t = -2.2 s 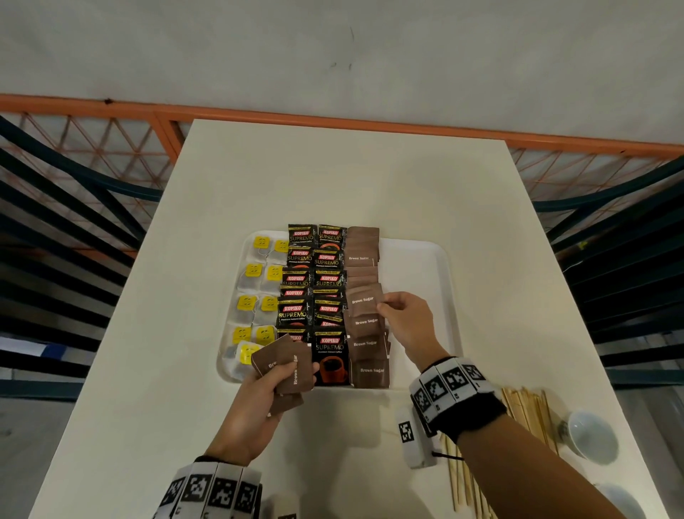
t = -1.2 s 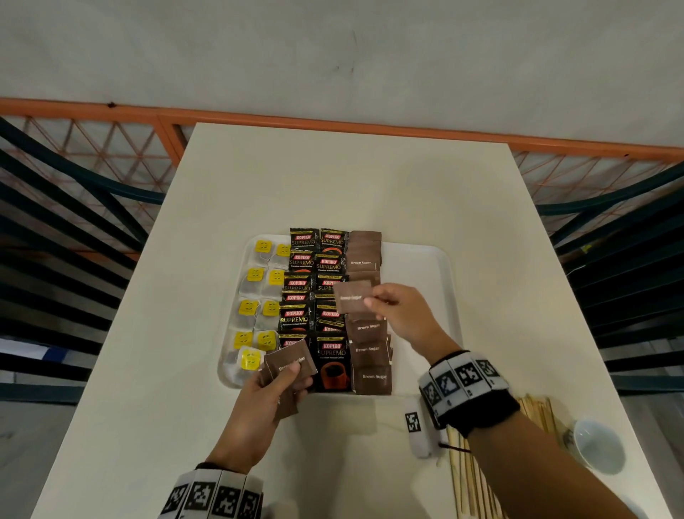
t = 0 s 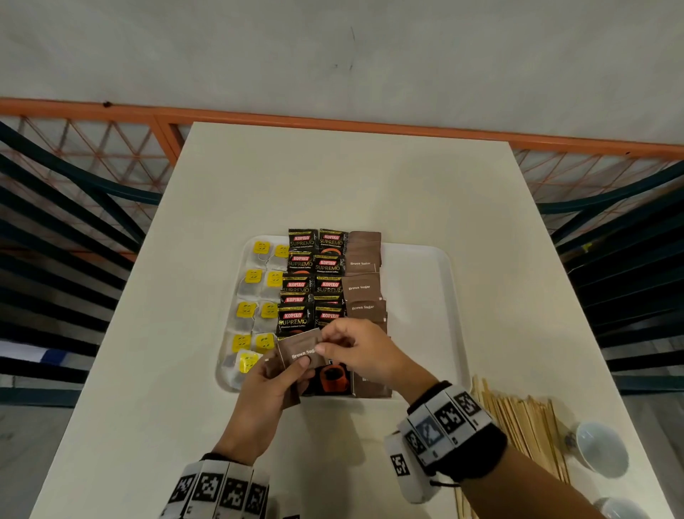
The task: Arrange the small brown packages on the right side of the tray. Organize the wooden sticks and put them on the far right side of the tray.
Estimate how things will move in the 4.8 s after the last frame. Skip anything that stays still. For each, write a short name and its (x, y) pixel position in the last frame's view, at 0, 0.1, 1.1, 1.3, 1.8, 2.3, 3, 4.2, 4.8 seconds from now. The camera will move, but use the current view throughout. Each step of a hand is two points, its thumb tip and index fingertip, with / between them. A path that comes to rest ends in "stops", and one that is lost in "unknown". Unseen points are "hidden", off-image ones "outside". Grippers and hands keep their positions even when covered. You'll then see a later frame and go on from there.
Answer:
brown sugar packet: (302, 349) (306, 347) (361, 270) stops
brown sugar packet: (286, 387) (287, 388) (298, 362) (309, 348) (345, 288) (360, 254) stops
large bundle of wooden sticks: (519, 437) (519, 437) (519, 437) (519, 437) (519, 437) (519, 437) (578, 515) outside outside
left hand: (306, 358)/(307, 341) (301, 359)/(304, 344) (292, 344)/(300, 334) (295, 336)/(302, 328) (311, 343)/(318, 333) (328, 391)/(341, 389) (422, 462)/(427, 447) (517, 440)/(499, 448) (537, 447)/(512, 450)
right hand: (316, 345)/(314, 340) (319, 344)/(318, 342) (365, 263)/(372, 257) (324, 308)/(330, 312) (355, 289)/(350, 283) (366, 251)/(376, 247) (453, 450)/(506, 439) (497, 449)/(497, 438) (502, 441)/(499, 443)

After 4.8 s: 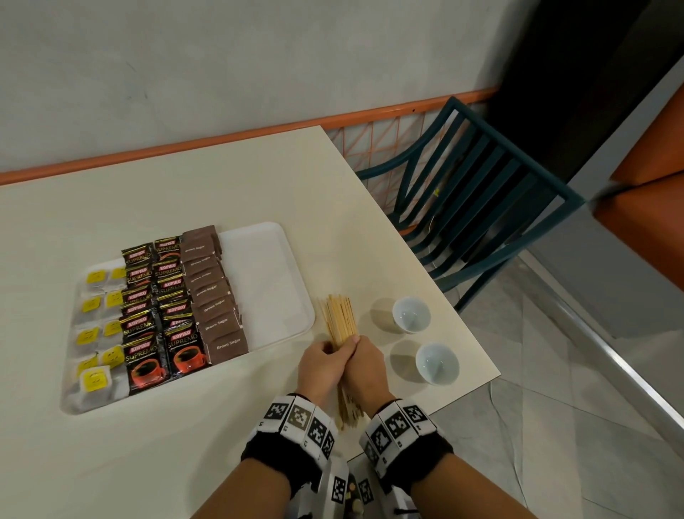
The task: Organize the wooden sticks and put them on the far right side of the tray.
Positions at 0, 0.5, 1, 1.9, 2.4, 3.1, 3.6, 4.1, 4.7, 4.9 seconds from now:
large bundle of wooden sticks: (344, 348) (330, 338) (201, 366) (99, 435) (127, 438) (161, 441) (159, 468) (178, 476) (209, 462) (216, 468)
small bunch of wooden sticks: hidden hidden (326, 362) (326, 362) (326, 362) (332, 372) (334, 353) (347, 353) (350, 337) (325, 329)
left hand: (358, 332)/(351, 346) (346, 324)/(343, 325) (271, 338)/(266, 323) (243, 390)/(228, 374) unknown
right hand: (341, 342)/(345, 347) (327, 333)/(327, 336) (237, 358)/(232, 352) (187, 415)/(191, 314) (143, 416)/(136, 392) (313, 358)/(357, 334) (338, 356)/(340, 364) (332, 404)/(339, 379) (347, 327)/(338, 328) (319, 304)/(309, 311)

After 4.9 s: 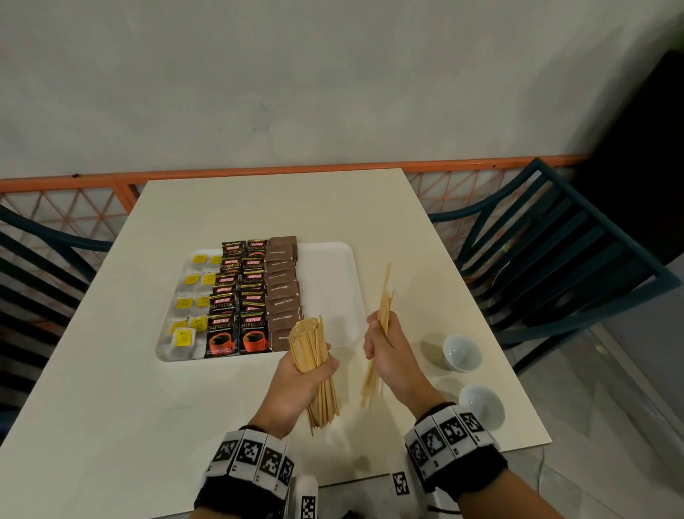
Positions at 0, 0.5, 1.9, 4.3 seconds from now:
small bunch of wooden sticks: (379, 337) (346, 355) hidden hidden
right hand: (376, 317)/(367, 320) (339, 313)/(325, 315) (272, 373)/(274, 320) (277, 358)/(279, 355)

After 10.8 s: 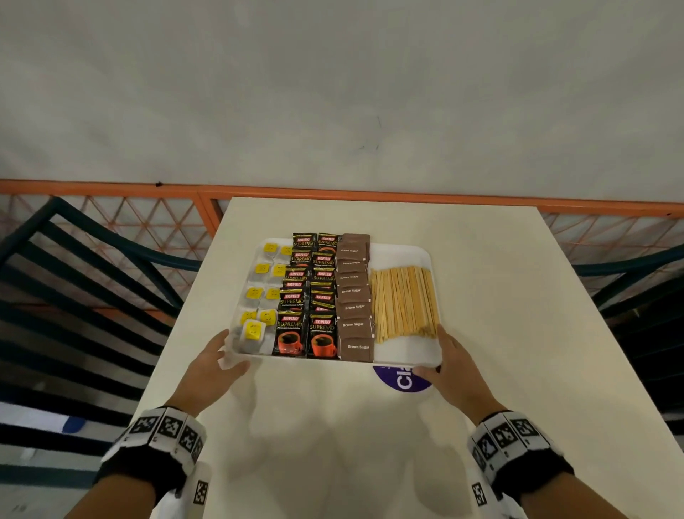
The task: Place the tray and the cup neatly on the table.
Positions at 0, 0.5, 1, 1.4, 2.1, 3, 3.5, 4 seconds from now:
large bundle of wooden sticks: (404, 303) (392, 281) stops
white rectangular tray: (337, 301) (328, 279) stops
small pale blue cup: outside outside outside outside outside (467, 341) (457, 302) (453, 294)
small pale blue cup: hidden hidden hidden hidden hidden (649, 303) (498, 241) (483, 235)
left hand: (246, 364)/(236, 333) (244, 341)/(237, 313) (291, 406)/(299, 384) outside outside (488, 358)/(451, 306) (473, 311)/(435, 272) (467, 305)/(433, 271)
right hand: (414, 369)/(432, 324) (398, 339)/(421, 299) (448, 432)/(452, 408) outside outside (523, 332)/(528, 284) (454, 284)/(458, 244) (446, 277)/(456, 234)

